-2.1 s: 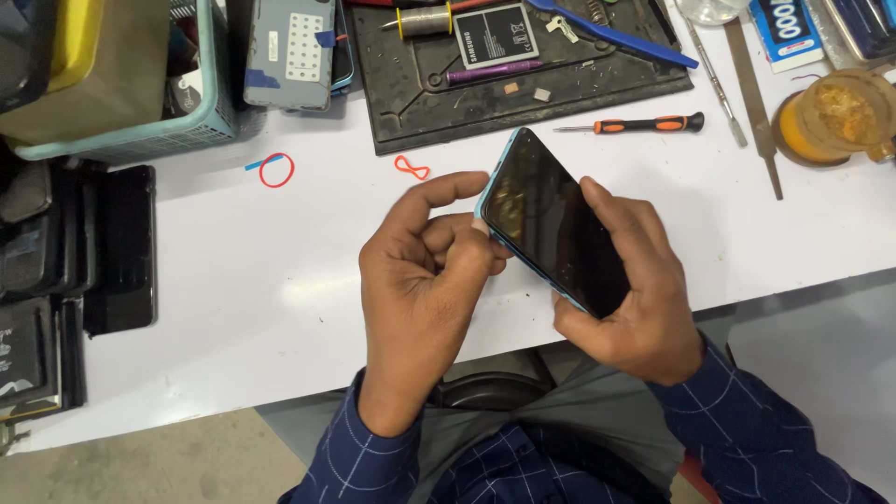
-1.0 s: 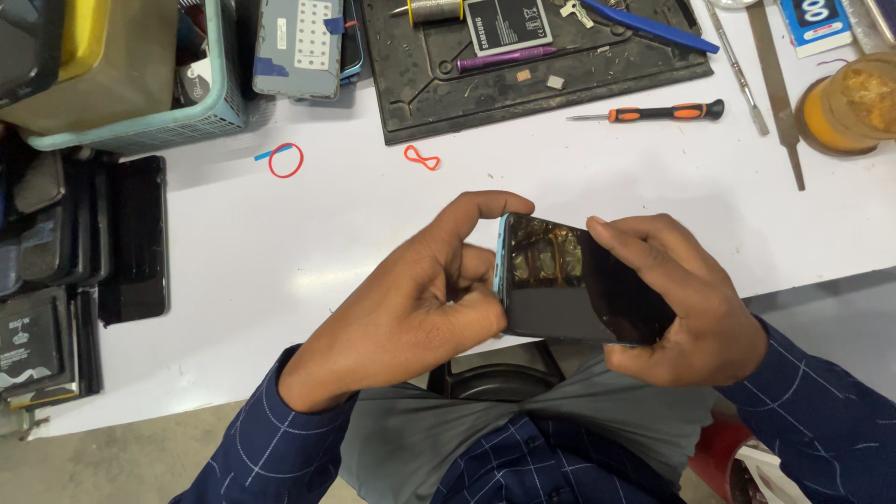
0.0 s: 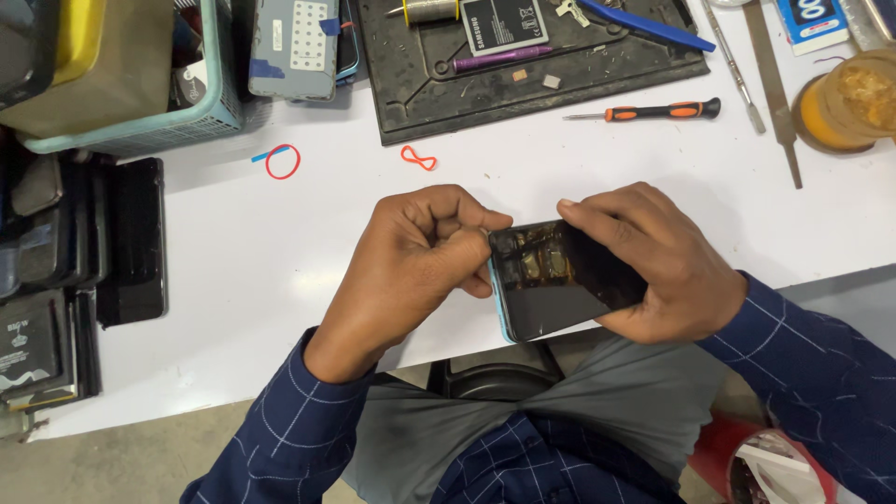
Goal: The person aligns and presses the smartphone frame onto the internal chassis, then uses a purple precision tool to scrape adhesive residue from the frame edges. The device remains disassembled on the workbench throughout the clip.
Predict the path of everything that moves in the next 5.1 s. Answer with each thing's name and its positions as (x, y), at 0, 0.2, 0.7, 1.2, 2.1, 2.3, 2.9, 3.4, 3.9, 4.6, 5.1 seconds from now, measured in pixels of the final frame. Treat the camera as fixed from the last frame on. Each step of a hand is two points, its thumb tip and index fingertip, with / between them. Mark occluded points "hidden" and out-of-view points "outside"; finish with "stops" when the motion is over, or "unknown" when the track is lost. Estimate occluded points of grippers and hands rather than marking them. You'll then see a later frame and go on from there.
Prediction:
smartphone chassis with black screen: (567, 276) (530, 289) (509, 243) (533, 94) (612, 69) (620, 74) (614, 90) (617, 93) (617, 118) (634, 122) (650, 147)
light blue phone frame: (500, 297) (477, 312) (468, 283) (506, 94) (588, 73) (595, 74) (588, 90) (592, 96) (586, 128) (605, 138) (627, 177)
left hand: (484, 240)/(506, 233) (452, 262)/(471, 259) (457, 221)/(490, 225) (506, 145)/(518, 127) (593, 157)/(583, 81) (597, 156)/(574, 41) (602, 136)/outside (598, 127)/outside (568, 51)/(574, 17) (555, 48)/(571, 42) (573, 81)/(612, 46)
right hand: (595, 307)/(562, 206) (565, 302)/(524, 219) (516, 219)/(474, 167) (569, 75)/(524, 92) (639, 43)/(595, 68) (644, 54)/(604, 72) (637, 58)/(592, 78) (640, 62)/(597, 77) (639, 81)/(596, 103) (654, 86)/(609, 104) (661, 114)/(618, 137)

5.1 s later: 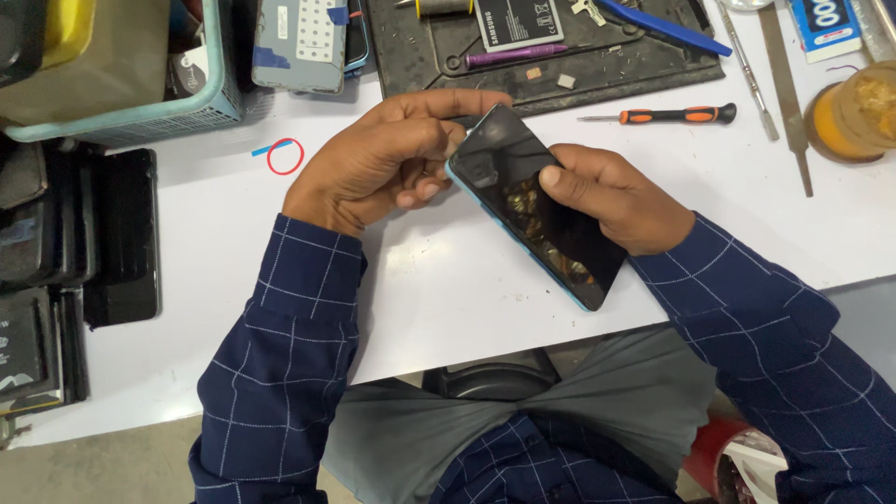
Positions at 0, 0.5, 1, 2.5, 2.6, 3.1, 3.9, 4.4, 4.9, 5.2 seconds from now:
smartphone chassis with black screen: (535, 207) (561, 175) (562, 138) (556, 123) (535, 125) (460, 142) (450, 144) (436, 183) (503, 220) (510, 226)
light blue phone frame: (512, 235) (533, 191) (552, 140) (555, 119) (534, 121) (463, 136) (474, 93) (526, 81) (501, 91) (486, 103)
left hand: (445, 144)/(495, 105) (474, 47)/(536, 77) (551, 71)/(540, 90) (437, 49)/(535, 46) (418, 56)/(539, 44) (360, 57)/(461, 69) (357, 69)/(467, 67) (392, 114)/(430, 107) (429, 185)/(464, 193) (443, 214)/(450, 203)
right hand: (545, 175)/(516, 188) (579, 134)/(544, 162) (615, 167)/(568, 161) (644, 110)/(525, 130) (617, 120)/(511, 138) (484, 249)/(530, 144) (525, 202)/(553, 129) (561, 174)/(613, 88) (581, 129)/(603, 67) (579, 65)/(579, 52)

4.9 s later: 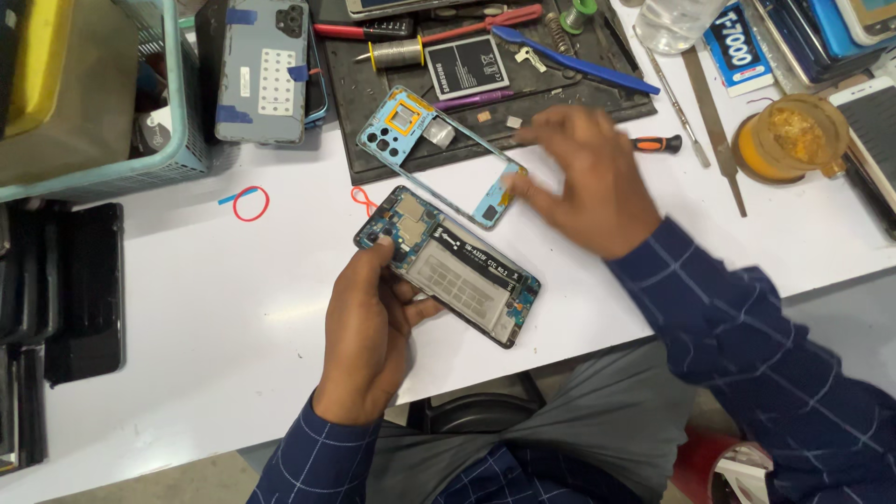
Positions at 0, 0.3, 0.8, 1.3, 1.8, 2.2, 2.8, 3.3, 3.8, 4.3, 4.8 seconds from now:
small square silver speaker module: (514, 122) hidden hidden hidden (531, 131) (550, 211) (525, 264) (540, 293) (534, 284) (528, 297) (533, 276)
left hand: (382, 239)/(415, 243) (396, 263)/(403, 252) (406, 296)/(372, 240) (418, 332)/(374, 245) (423, 338)/(378, 258) (427, 335)/(370, 242) (516, 287)/(505, 263) (517, 302)/(519, 289) (516, 298)/(512, 292) (519, 302)/(520, 306) (417, 287)/(396, 255)
right hand: (512, 184)/(525, 133) (511, 127)/(510, 116) (507, 126)/(520, 126) (513, 131)/(514, 124) (528, 136)/(522, 126) (550, 210)/(535, 208) (534, 260)/(521, 250) (542, 283)/(535, 276) (541, 298)/(540, 267) (533, 313)/(529, 283) (536, 293)/(531, 267)

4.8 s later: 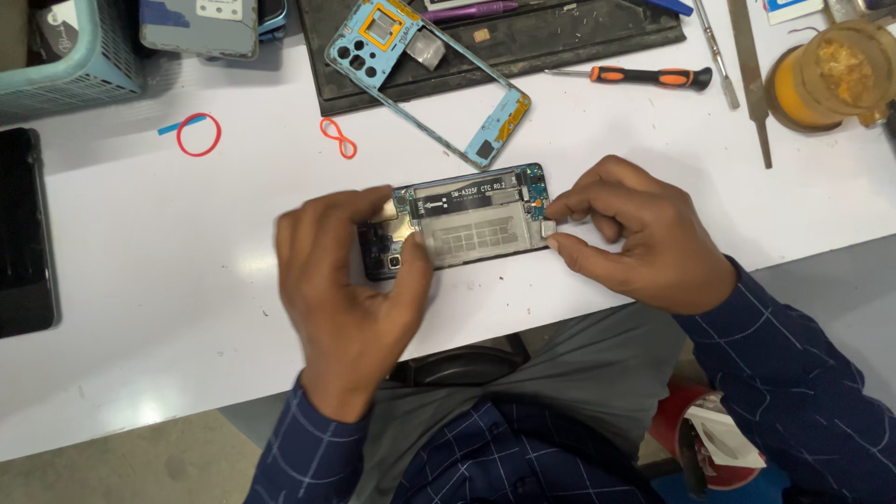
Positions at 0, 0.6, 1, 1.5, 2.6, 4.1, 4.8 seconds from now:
smartphone chassis with black screen: (455, 221) (441, 221) (443, 221) (442, 223) (444, 229) (422, 223) (420, 222)
light blue phone frame: (427, 78) (427, 78) (427, 78) (427, 78) (425, 82) (456, 214) (450, 215)
small square silver speaker module: (549, 228) (530, 228) (529, 230) (524, 228) (523, 228) hidden hidden
left hand: (411, 240)/(384, 197) (402, 268)/(353, 188) (411, 273)/(359, 185) (414, 274)/(360, 190) (408, 276)/(338, 182) (307, 295)/(245, 172) (340, 283)/(265, 166)
right hand: (557, 249)/(552, 216) (540, 249)/(531, 217) (539, 251)/(535, 219) (543, 243)/(537, 219) (440, 151)/(454, 46) (479, 261)/(439, 166) (481, 263)/(441, 170)

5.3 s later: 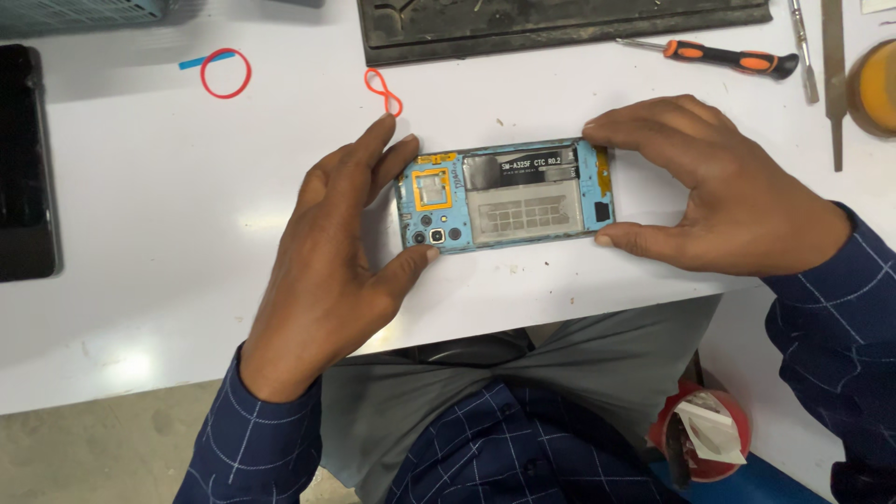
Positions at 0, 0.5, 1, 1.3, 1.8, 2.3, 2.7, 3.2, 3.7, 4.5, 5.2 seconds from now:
smartphone chassis with black screen: (508, 196) (511, 186) (516, 203) (535, 210) (592, 210) (591, 212) (578, 160) (569, 217) (569, 213) (544, 202) (555, 158)
light blue phone frame: (508, 196) (514, 176) (520, 204) (547, 215) (639, 201) (639, 195) (628, 195) (629, 209) (626, 201) (563, 216) (590, 164)
left hand: (427, 257)/(387, 119) (438, 239)/(411, 103) (433, 263)/(447, 155) (532, 254)/(535, 136) (617, 240)/(635, 139) (619, 243)/(633, 135) (605, 249)/(617, 143) (577, 265)/(621, 154) (578, 262)/(623, 151) (490, 284)/(485, 190) (540, 182)/(534, 148)
right hand: (609, 243)/(593, 138) (613, 236)/(590, 129) (617, 251)/(596, 148) (613, 277)/(633, 171) (608, 275)/(629, 186) (626, 267)/(632, 200) (622, 286)/(626, 229) (629, 301)/(610, 249) (620, 296)/(600, 248) (599, 257)/(596, 167) (601, 178)/(610, 130)

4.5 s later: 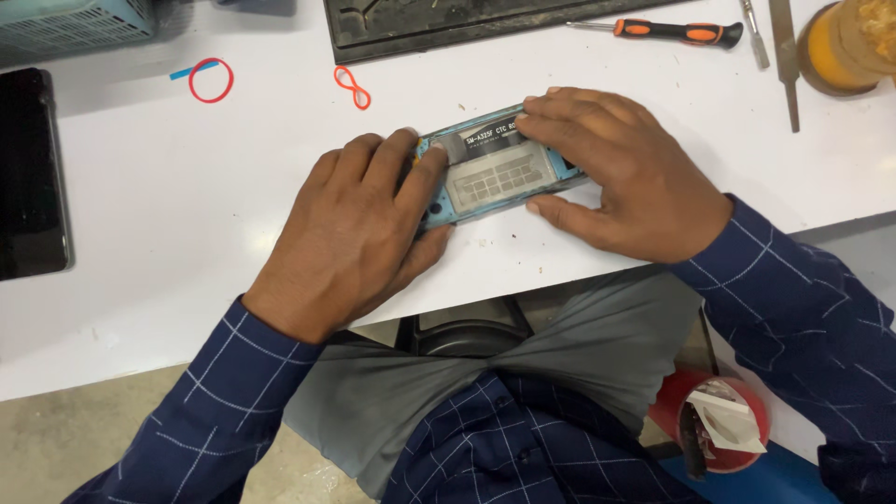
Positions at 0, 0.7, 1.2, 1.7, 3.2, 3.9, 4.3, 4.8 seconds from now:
smartphone chassis with black screen: (487, 164) (483, 117) (473, 109) (453, 114) (550, 31) (569, 11) (574, 15) (597, 5)
light blue phone frame: (487, 164) (483, 110) (473, 102) (453, 103) (552, 23) (572, 1) (577, 4) outside
left hand: (440, 233)/(427, 150) (460, 134)/(451, 105) (454, 123)/(444, 98) (407, 123)/(390, 114) (525, 48)/(531, 1) (562, 8)/outside (563, 16)/outside (548, 31)/outside
right hand: (536, 207)/(522, 127) (513, 128)/(515, 88) (501, 110)/(507, 90) (504, 102)/(511, 90) (569, 51)/(568, 7) (576, 30)/outside (578, 36)/(594, 5) (658, 34)/outside

